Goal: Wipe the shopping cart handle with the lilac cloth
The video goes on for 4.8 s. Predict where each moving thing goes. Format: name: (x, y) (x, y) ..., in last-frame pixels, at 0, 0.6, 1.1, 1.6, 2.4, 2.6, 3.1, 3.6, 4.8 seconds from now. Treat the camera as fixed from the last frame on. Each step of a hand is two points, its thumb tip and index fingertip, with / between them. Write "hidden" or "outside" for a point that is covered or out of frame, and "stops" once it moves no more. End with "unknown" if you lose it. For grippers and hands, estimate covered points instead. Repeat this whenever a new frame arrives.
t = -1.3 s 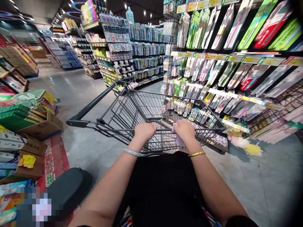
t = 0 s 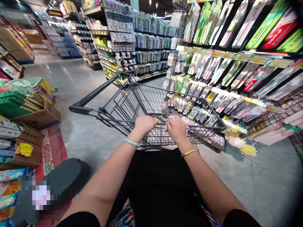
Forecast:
lilac cloth: (170, 124) (176, 122) (183, 122) (185, 121) (189, 129) (184, 123) (192, 127) (191, 132) (191, 138)
left hand: (156, 118)/(150, 125) (167, 117)/(162, 121) (177, 118)/(168, 126) (171, 117)/(165, 125) (182, 117)/(174, 123) (180, 119)/(174, 125) (177, 118)/(171, 125) (170, 119)/(165, 124) (171, 120)/(162, 125)
right hand: (171, 123)/(169, 121) (172, 125)/(169, 121) (181, 123)/(179, 120) (183, 122)/(181, 121) (186, 127)/(186, 123) (180, 127)/(183, 122) (188, 128)/(190, 125) (190, 131)/(191, 126) (192, 132)/(190, 129)

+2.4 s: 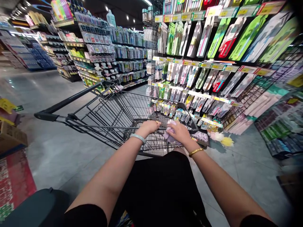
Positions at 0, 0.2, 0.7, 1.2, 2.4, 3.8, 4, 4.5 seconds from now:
lilac cloth: (169, 133) (164, 128) (172, 131) (172, 135) (171, 141) (169, 145) (169, 144) (169, 147)
left hand: (162, 123)/(156, 129) (161, 124)/(156, 131) (157, 124)/(153, 132) (151, 126)/(147, 132) (152, 126)/(144, 133) (160, 143)/(157, 147) (166, 140)/(164, 135) (170, 146)/(166, 145)
right hand: (166, 132)/(166, 127) (161, 132)/(163, 127) (169, 132)/(171, 128) (171, 135)/(171, 129) (171, 135)/(170, 133) (173, 145)/(170, 141) (171, 148)/(169, 144) (170, 148)/(169, 145)

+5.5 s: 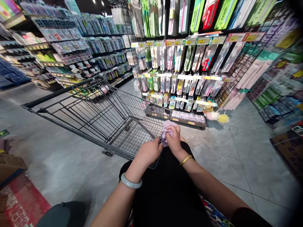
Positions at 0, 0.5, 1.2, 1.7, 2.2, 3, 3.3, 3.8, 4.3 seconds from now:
dark grey wire shopping cart: (118, 119) (118, 119) (117, 117) (118, 118) (113, 124) (110, 126) (111, 126) stops
lilac cloth: (166, 132) (168, 133) (165, 138) (165, 144) (162, 155) (157, 171) (160, 171) (161, 157) hidden
left hand: (162, 145)/(160, 140) (162, 145)/(159, 140) (161, 145)/(159, 140) (161, 145)/(159, 142) (159, 145)/(158, 141) (157, 145)/(156, 149) stops
right hand: (168, 134)/(167, 131) (170, 133)/(168, 129) (167, 137)/(165, 134) (164, 146)/(163, 144) (161, 155)/(161, 152) (159, 164)/(158, 161) (160, 158)/(160, 156) (161, 148)/(162, 147) unknown

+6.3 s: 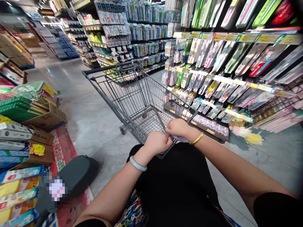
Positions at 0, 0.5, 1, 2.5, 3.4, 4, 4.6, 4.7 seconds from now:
dark grey wire shopping cart: (144, 107) (144, 107) (143, 107) (141, 100) (138, 108) (140, 108) stops
lilac cloth: (176, 136) (173, 134) (165, 135) (150, 129) (155, 145) (163, 135) (159, 116) (158, 120)
left hand: (170, 138)/(165, 142) (163, 137)/(157, 142) (155, 129)/(149, 134) (144, 122)/(139, 128) (151, 128)/(151, 124) (157, 136)/(153, 132) (157, 136)/(151, 125) (157, 135)/(150, 121)
right hand: (168, 127)/(173, 130) (166, 126)/(171, 128) (155, 124)/(159, 126) (147, 126)/(148, 123) (149, 141)/(149, 138) (163, 132)/(162, 133) (161, 125)/(160, 123) (159, 119)/(159, 116)

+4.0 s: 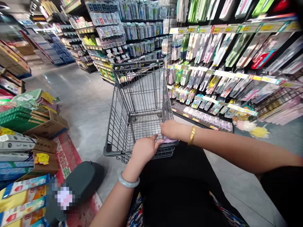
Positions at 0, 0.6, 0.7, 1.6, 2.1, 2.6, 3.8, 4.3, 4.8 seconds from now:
dark grey wire shopping cart: (142, 112) (142, 112) (143, 112) (149, 107) (154, 105) (154, 103) stops
lilac cloth: (168, 137) (162, 118) (162, 122) (169, 118) (170, 111) (168, 103) (174, 92) (176, 92) (172, 90)
left hand: (162, 140)/(157, 135) (162, 140)/(154, 128) (162, 139)/(153, 124) (172, 114)/(171, 113) (172, 110)/(170, 109) (172, 103)/(170, 103) (173, 94)/(175, 90) (177, 93)/(176, 91) (172, 92)/(172, 89)
right hand: (168, 134)/(167, 135) (165, 126)/(164, 125) (162, 121)/(162, 118) (176, 108)/(171, 105) (176, 108)/(175, 104) (174, 108)/(173, 105) (174, 108)/(173, 104) (173, 108)/(172, 104) (171, 110)/(171, 105)

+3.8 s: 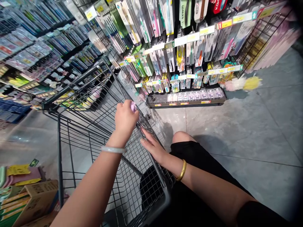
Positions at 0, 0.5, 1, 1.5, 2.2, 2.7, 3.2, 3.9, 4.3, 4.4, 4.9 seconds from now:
dark grey wire shopping cart: (107, 151) (106, 147) (107, 150) (111, 145) (107, 152) (99, 171) (84, 199) (75, 218) (74, 211) (78, 203) (84, 195)
lilac cloth: (134, 107) (137, 104) (131, 103) (139, 132) (139, 146) (145, 182) (167, 210) outside outside outside outside
left hand: (134, 111)/(132, 103) (139, 105)/(137, 102) (132, 108)/(130, 101) (140, 132)/(139, 125) (143, 145)/(139, 141) (151, 175)/(148, 167) (172, 221)/(171, 199) outside outside/(134, 226) outside outside
right hand: (141, 139)/(140, 127) (140, 138)/(139, 126) (139, 143)/(139, 129) (138, 144)/(138, 127) (144, 153)/(138, 135) (149, 194)/(148, 155) (172, 199)/(159, 169) outside outside/(131, 223) outside/(136, 217) (138, 225)/(150, 213)

